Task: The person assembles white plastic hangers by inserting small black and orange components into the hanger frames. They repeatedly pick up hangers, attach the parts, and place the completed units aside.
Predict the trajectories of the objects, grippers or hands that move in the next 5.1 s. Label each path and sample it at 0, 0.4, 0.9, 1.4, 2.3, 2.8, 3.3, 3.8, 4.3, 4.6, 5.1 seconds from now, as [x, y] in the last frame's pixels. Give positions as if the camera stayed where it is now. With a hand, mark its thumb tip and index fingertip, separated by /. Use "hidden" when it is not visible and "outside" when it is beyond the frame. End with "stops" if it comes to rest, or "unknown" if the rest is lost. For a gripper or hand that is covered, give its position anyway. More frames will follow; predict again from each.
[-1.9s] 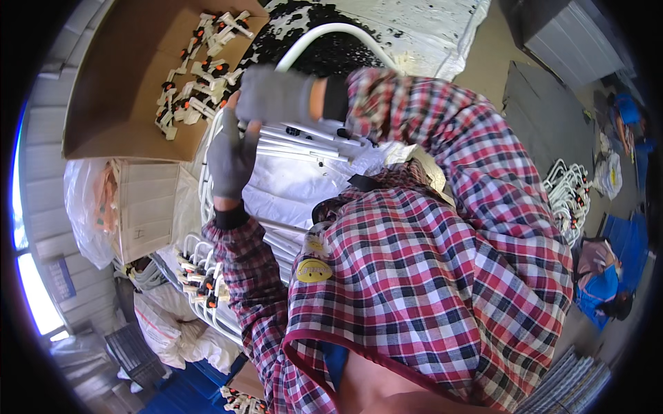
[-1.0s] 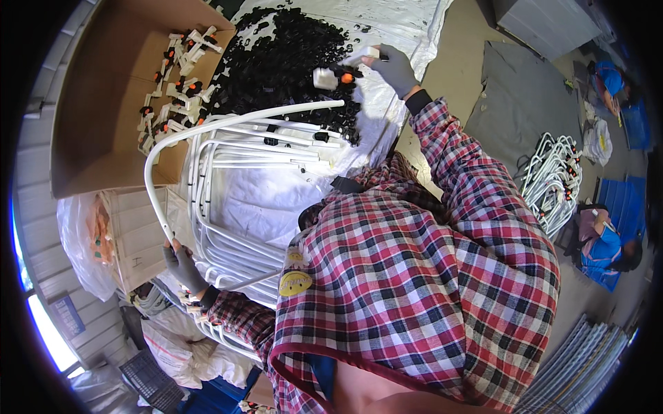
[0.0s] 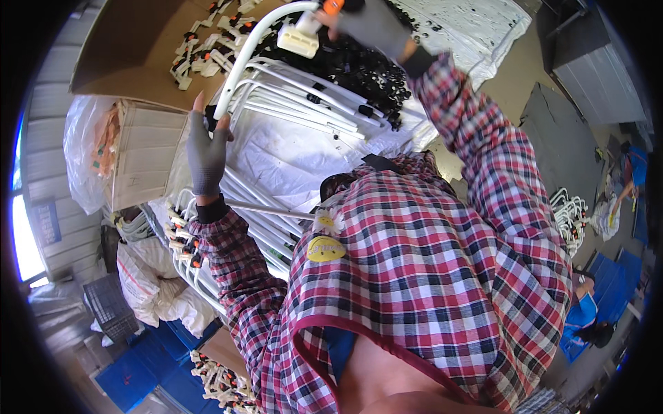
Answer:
white U-shaped tube frame: [222, 109] [279, 60] [181, 172] [187, 148] [339, 71] [314, 76] [304, 76] [289, 85] [325, 120] [372, 148] [422, 90]
cream and black clamp with orange button: [323, 12] [266, 72] [178, 191] [182, 169] [301, 90] [280, 97] [274, 96] [266, 97] [275, 146] [334, 158] [382, 86]
small black plastic clip: hidden hidden [394, 88] [407, 91] [352, 56] hidden hidden hidden hidden hidden hidden
left hand: [226, 118]/[205, 96] [268, 91]/[264, 85] [188, 189]/[186, 188] [194, 167]/[183, 155] [315, 126]/[311, 74] [285, 134]/[295, 71] [274, 130]/[286, 75] [261, 132]/[264, 88] [280, 199]/[282, 105] [348, 212]/[375, 129] [303, 220]/[313, 187]
right hand: [315, 26]/[322, 17] [310, 42]/[282, 8] [398, 94]/[397, 85] [402, 101]/[401, 87] [352, 80]/[349, 45] [402, 113]/[406, 111] [331, 90]/[320, 73] [304, 98]/[295, 68] [390, 114]/[404, 57] [484, 186]/[481, 191] [486, 188]/[478, 199]

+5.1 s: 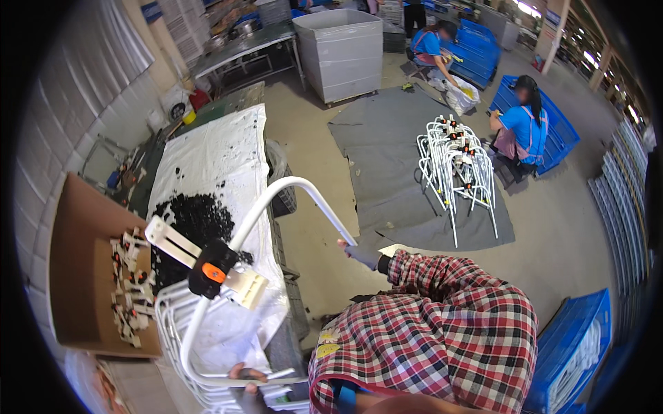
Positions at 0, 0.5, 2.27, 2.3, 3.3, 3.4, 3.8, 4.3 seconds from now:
white U-shaped tube frame: [234, 246] [213, 344] [193, 384] [193, 383] [200, 410] outside outside outside
cream and black clamp with orange button: [213, 269] [206, 326] [200, 396] [200, 395] outside outside outside outside
left hand: [255, 383]/[242, 361] [307, 396]/[302, 396] outside outside outside outside outside outside
right hand: [338, 244]/[344, 254] [316, 263]/[327, 268] outside outside outside outside outside outside

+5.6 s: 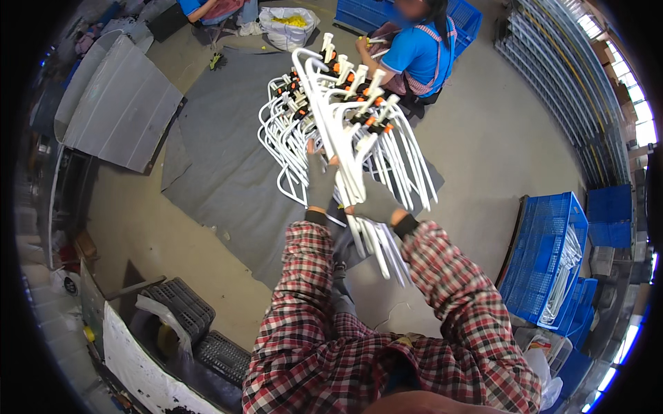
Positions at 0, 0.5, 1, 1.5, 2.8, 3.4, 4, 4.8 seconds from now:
bundle of white frames with clamps: [350, 114] [337, 161] stops
left hand: [332, 162]/[310, 144] [309, 291]/[307, 294] [267, 270]/[267, 269] [349, 384]/[351, 383] outside outside unknown
right hand: [346, 213]/[352, 178] [389, 280]/[395, 274] [380, 263]/[386, 260] [400, 305]/[404, 300] outside unknown

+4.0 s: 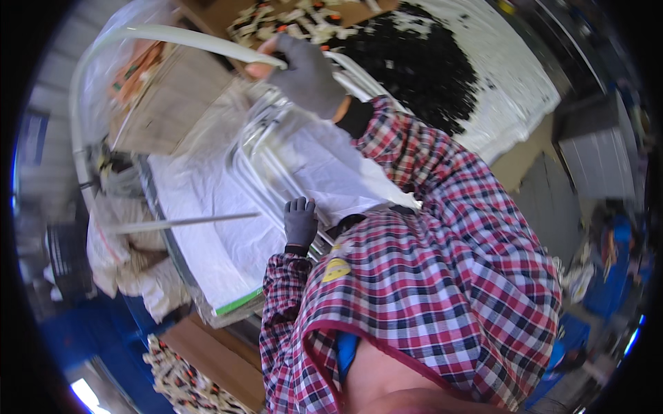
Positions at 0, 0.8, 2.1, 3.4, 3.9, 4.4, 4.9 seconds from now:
white U-shaped tube frame: [79, 135] [293, 97] [187, 198] [186, 205] [186, 225] [262, 121] [277, 151]
small black plastic clip: hidden hidden [409, 108] [407, 114] [421, 125] [348, 42] hidden
left hand: [314, 215]/[312, 204] [281, 128]/[284, 108] [206, 210]/[211, 217] [205, 223]/[208, 226] [205, 238]/[207, 234] [281, 144]/[262, 124] [282, 167]/[274, 155]
right hand: [251, 73]/[262, 63] [461, 118]/[449, 124] [420, 104]/[407, 118] [402, 114]/[392, 112] [412, 137]/[402, 130] [341, 56]/[351, 51] [302, 46]/[307, 40]

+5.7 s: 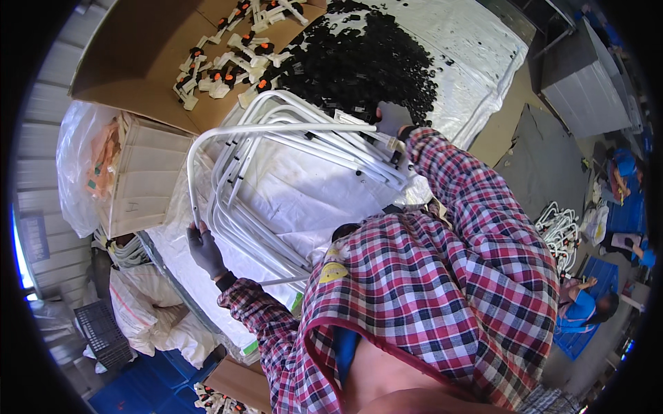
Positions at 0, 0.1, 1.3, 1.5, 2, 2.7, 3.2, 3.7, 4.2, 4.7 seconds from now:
white U-shaped tube frame: [197, 215] [193, 212] [169, 235] [169, 238] [213, 161] [260, 124] [197, 148] hidden hidden hidden
cream and black clamp with orange button: [357, 122] [355, 119] [346, 110] [352, 110] [318, 49] [258, 132] [185, 169] hidden hidden hidden
left hand: [200, 223]/[201, 222] [198, 222]/[198, 221] [178, 243]/[177, 240] [179, 249]/[165, 241] [218, 174]/[196, 149] [268, 140]/[256, 125] [200, 169]/[195, 169] unknown
right hand: [372, 129]/[382, 117] [368, 127]/[374, 111] [344, 125]/[335, 118] [358, 123]/[345, 112] [317, 34]/[318, 45] [284, 123]/[249, 116] [408, 110]/[412, 114] [347, 139]/[353, 132] [336, 176]/[334, 171] [331, 180]/[339, 180]

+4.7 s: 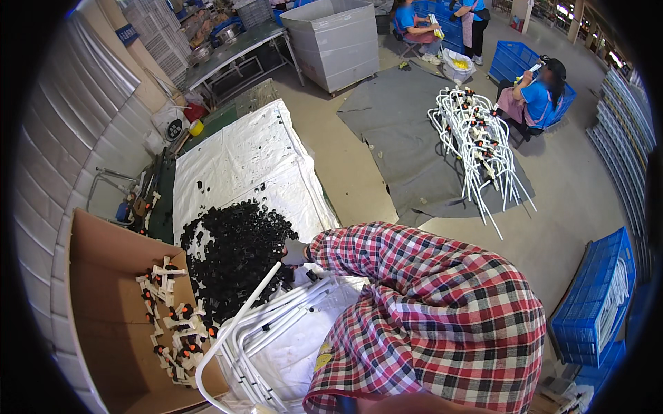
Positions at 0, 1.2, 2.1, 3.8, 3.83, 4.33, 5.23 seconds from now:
white U-shaped tube frame: hidden hidden [257, 314] [273, 306] [274, 306] [278, 293] [291, 292]
cream and black clamp with orange button: hidden hidden [256, 329] [273, 325] [274, 325] [280, 313] [290, 313]
small black plastic clip: [284, 255] [313, 234] [255, 304] hidden hidden hidden hidden
right hand: [284, 262]/[289, 257] [312, 236]/[308, 241] [266, 303]/[263, 298] [335, 260]/[330, 254] [332, 261]/[329, 256] [293, 301]/[284, 298] [301, 308]/[292, 290]

